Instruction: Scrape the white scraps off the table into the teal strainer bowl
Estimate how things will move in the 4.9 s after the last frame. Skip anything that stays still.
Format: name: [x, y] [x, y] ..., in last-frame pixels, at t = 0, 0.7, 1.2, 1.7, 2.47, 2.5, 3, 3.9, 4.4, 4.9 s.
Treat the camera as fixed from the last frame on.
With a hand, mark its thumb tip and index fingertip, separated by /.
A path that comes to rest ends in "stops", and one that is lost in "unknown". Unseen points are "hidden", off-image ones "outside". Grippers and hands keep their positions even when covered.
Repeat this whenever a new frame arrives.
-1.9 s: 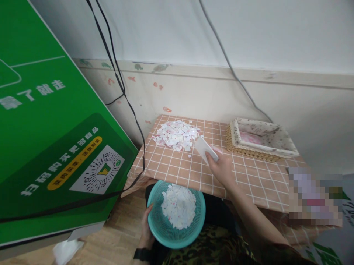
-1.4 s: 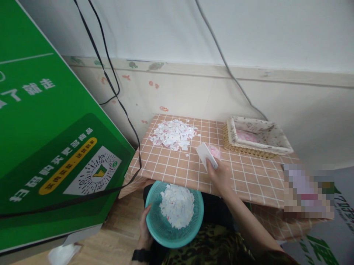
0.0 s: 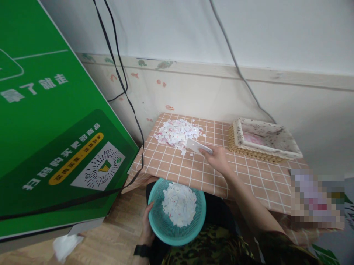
white plastic scraper: [199, 148] [195, 150] [193, 150] [192, 149] [197, 156] [197, 156] [200, 152] [201, 154] [198, 159] [202, 162]
right hand: [202, 150]/[199, 149] [199, 151]/[196, 151] [197, 151]/[197, 154] [196, 150]/[194, 150] [202, 157]/[199, 157] [202, 156]/[199, 157] [204, 155]/[202, 154] [204, 157]/[202, 157] [203, 165]/[197, 158] [206, 168]/[200, 162]

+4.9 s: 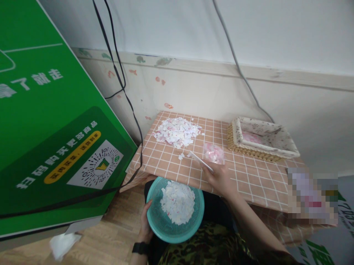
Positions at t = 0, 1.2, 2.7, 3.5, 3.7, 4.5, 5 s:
white plastic scraper: [201, 161] [188, 147] [183, 146] [184, 148] [188, 146] [188, 150] [191, 153]
right hand: [205, 167]/[199, 161] [192, 150]/[188, 147] [188, 146]/[189, 149] [189, 149]/[188, 151] [191, 147]/[193, 150] [192, 150]/[190, 151] [195, 153]/[192, 154]

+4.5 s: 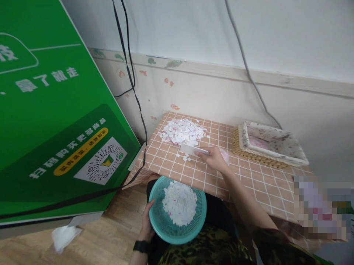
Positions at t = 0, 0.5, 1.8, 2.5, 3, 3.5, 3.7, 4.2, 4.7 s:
teal strainer bowl: [178, 210] [178, 210] [174, 207] [172, 206] [174, 208] [186, 215] [186, 214] stops
white plastic scraper: [194, 151] [196, 154] [200, 172] [185, 165] [199, 149] [192, 141] [194, 141] [201, 140] [199, 143]
left hand: [155, 201]/[159, 199] [156, 200]/[159, 199] [150, 198]/[154, 196] [146, 195]/[152, 191] [151, 198]/[156, 193] [162, 203]/[165, 201] stops
right hand: [198, 152]/[195, 152] [200, 155]/[197, 155] [204, 175]/[198, 170] [189, 167]/[183, 162] [203, 152]/[200, 148] [196, 142]/[196, 142] [198, 140]/[198, 140] [205, 138]/[209, 138] [203, 142]/[205, 142]

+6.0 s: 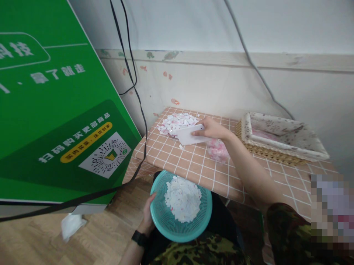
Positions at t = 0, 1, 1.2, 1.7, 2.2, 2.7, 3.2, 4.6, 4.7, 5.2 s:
white plastic scraper: hidden [189, 136] [189, 140] [197, 132] [196, 136] [194, 139] [191, 145] [179, 138] [178, 139] [190, 144]

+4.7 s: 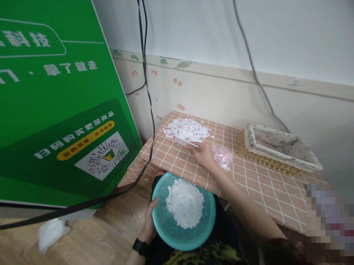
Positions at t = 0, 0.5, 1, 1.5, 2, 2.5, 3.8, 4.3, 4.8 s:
white plastic scraper: [186, 144] [199, 149] [196, 145] [193, 149] [191, 154] [170, 165] [197, 160] [207, 153] [208, 151]
right hand: [191, 145]/[188, 145] [203, 151]/[201, 151] [199, 148]/[197, 148] [196, 149]/[194, 148] [195, 155]/[190, 155] [176, 176]/[169, 166] [204, 167]/[197, 158] [211, 158]/[207, 156] [212, 152]/[209, 155]

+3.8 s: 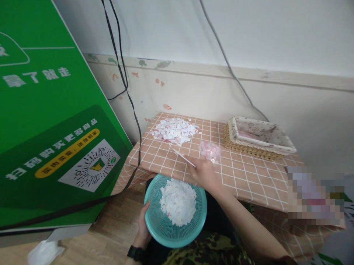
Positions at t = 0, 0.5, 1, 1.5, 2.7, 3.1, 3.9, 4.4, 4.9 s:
white plastic scraper: [184, 158] [193, 150] [194, 148] [190, 149] [193, 146] [193, 146] [187, 142] [184, 144] [183, 142]
right hand: [191, 164]/[184, 156] [198, 154]/[194, 153] [198, 148]/[196, 152] [193, 147]/[191, 148] [195, 144]/[198, 149] [195, 144]/[196, 148] [189, 141]/[191, 146] [187, 143]/[189, 147] [185, 142]/[185, 145]

